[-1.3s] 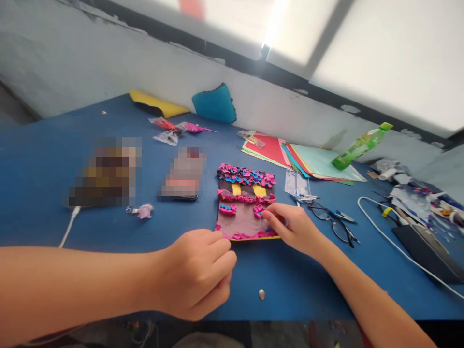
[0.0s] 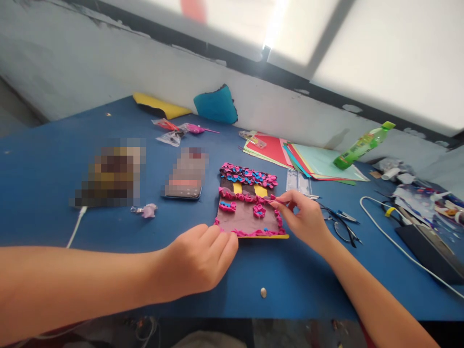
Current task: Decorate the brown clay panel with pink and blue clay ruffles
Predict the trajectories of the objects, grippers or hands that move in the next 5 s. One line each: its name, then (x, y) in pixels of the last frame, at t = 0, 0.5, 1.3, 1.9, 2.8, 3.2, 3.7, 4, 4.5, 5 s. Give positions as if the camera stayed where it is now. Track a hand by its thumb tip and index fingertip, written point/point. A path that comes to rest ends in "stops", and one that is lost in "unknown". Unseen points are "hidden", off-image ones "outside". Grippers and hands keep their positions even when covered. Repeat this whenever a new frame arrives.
brown clay panel with pink and blue ruffles: (249, 202) (248, 211) stops
left hand: (230, 247)/(231, 244) (230, 277)/(234, 261) (236, 283)/(226, 277) (238, 277)/(228, 275) (235, 279)/(227, 274) (234, 279)/(226, 273) (235, 278)/(227, 272) (235, 279)/(227, 273) (234, 278)/(227, 272) (238, 281)/(232, 273)
right hand: (275, 201)/(277, 207) (275, 205)/(292, 214) (277, 203)/(276, 202) (277, 200)/(271, 199) (270, 205)/(267, 206) (269, 201)/(268, 204) (270, 203)/(263, 207) (268, 206)/(258, 208) (281, 203)/(270, 208) (273, 203)/(263, 205)

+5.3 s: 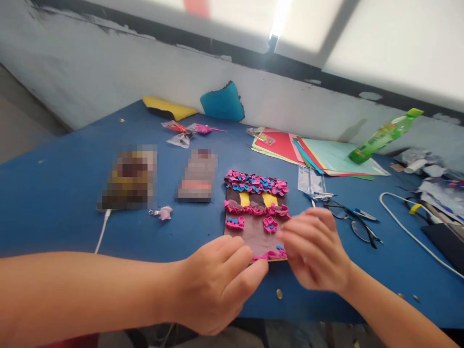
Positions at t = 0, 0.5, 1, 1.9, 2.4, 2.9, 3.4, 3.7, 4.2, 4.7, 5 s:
left hand: (248, 288)/(267, 273) (259, 298)/(281, 271) (255, 260)/(258, 264) (249, 235)/(243, 247) (244, 203)/(236, 211) (261, 270)/(257, 259) (254, 266)/(256, 261) (255, 261)/(255, 259) (254, 261)/(253, 258) (247, 216)/(250, 221) (245, 202)/(246, 208)
right hand: (287, 250)/(275, 246) (261, 279)/(259, 291) (289, 258)/(290, 258) (285, 229)/(296, 255) (285, 220)/(288, 235) (279, 204)/(267, 201) (251, 204)/(242, 209) (249, 203)/(243, 210) (251, 201)/(244, 212) (252, 211)/(243, 210) (252, 205)/(246, 209)

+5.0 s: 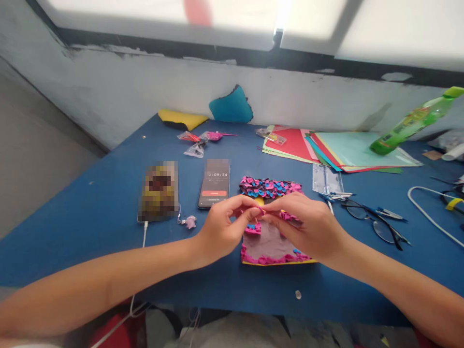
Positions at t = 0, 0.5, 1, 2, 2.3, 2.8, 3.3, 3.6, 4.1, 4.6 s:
small clear bag of pink clay: (212, 136) (212, 136) (212, 136) (212, 136) (212, 136) (212, 136) (221, 135) (232, 142) (231, 190) (244, 211)
left hand: (260, 211)/(261, 216) (259, 208)/(261, 212) (265, 212)/(262, 219) (253, 202)/(242, 212) (230, 180)/(225, 186) (205, 140)/(207, 124) (231, 139)/(230, 135) (243, 116)/(247, 136) (228, 120)/(219, 165) (236, 140)/(235, 183)
right hand: (268, 214)/(262, 217) (264, 209)/(260, 212) (270, 211)/(265, 216) (262, 208)/(265, 218) (270, 197)/(276, 205) (277, 225)/(284, 230) (272, 231)/(277, 231) (268, 228)/(275, 230) (256, 230)/(248, 220) (254, 230)/(258, 228)

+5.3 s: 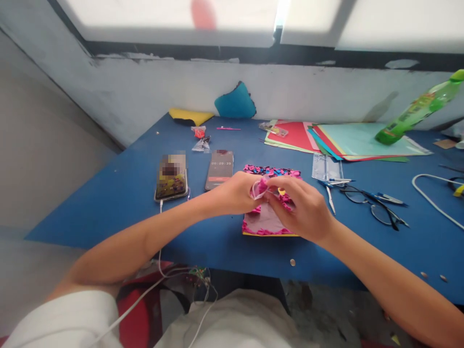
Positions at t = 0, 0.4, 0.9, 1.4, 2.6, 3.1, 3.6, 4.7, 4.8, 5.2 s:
small clear bag of pink clay: (260, 188) (256, 190) (268, 197) (267, 185) (277, 180) (272, 178) (270, 179) (262, 169) (264, 171) (263, 176)
lump of pink clay: hidden hidden hidden (304, 178) (297, 186) (335, 151) (314, 183) (284, 182) (291, 180) (281, 184)
left hand: (264, 196)/(259, 200) (258, 192)/(244, 197) (254, 199)/(258, 203) (265, 193)/(256, 193) (275, 172)/(267, 189) (273, 166)/(264, 184) (276, 190)/(265, 183) (255, 177)/(259, 168) (261, 180)/(258, 176) (285, 186)/(268, 190)
right hand: (272, 191)/(264, 188) (264, 195)/(265, 188) (269, 202)/(272, 201) (301, 180)/(294, 182) (278, 186)/(272, 181) (335, 143)/(331, 168) (288, 174)/(291, 187) (286, 182)/(269, 175) (296, 171)/(277, 176) (275, 191)/(275, 183)

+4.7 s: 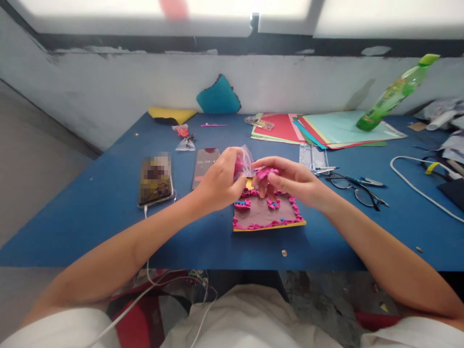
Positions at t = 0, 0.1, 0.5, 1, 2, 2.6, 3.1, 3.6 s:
small clear bag of pink clay: (243, 163) (244, 166) (242, 171) (234, 164) (251, 182) (250, 181) (227, 126) (236, 130)
lump of pink clay: (267, 175) (274, 173) (265, 178) (278, 167) (279, 188) (285, 194) (280, 166) (272, 169)
left hand: (241, 172)/(244, 163) (247, 176)/(243, 172) (268, 179)/(253, 185) (258, 164)/(250, 179) (249, 183)/(253, 177) (252, 184)/(252, 172) (233, 129)/(233, 134) (259, 138)/(255, 158)
right hand: (269, 175)/(253, 170) (278, 163)/(261, 170) (260, 185)/(259, 177) (284, 153)/(278, 162) (262, 181)/(256, 185) (268, 185)/(250, 179) (272, 167)/(263, 159) (265, 173)/(270, 177)

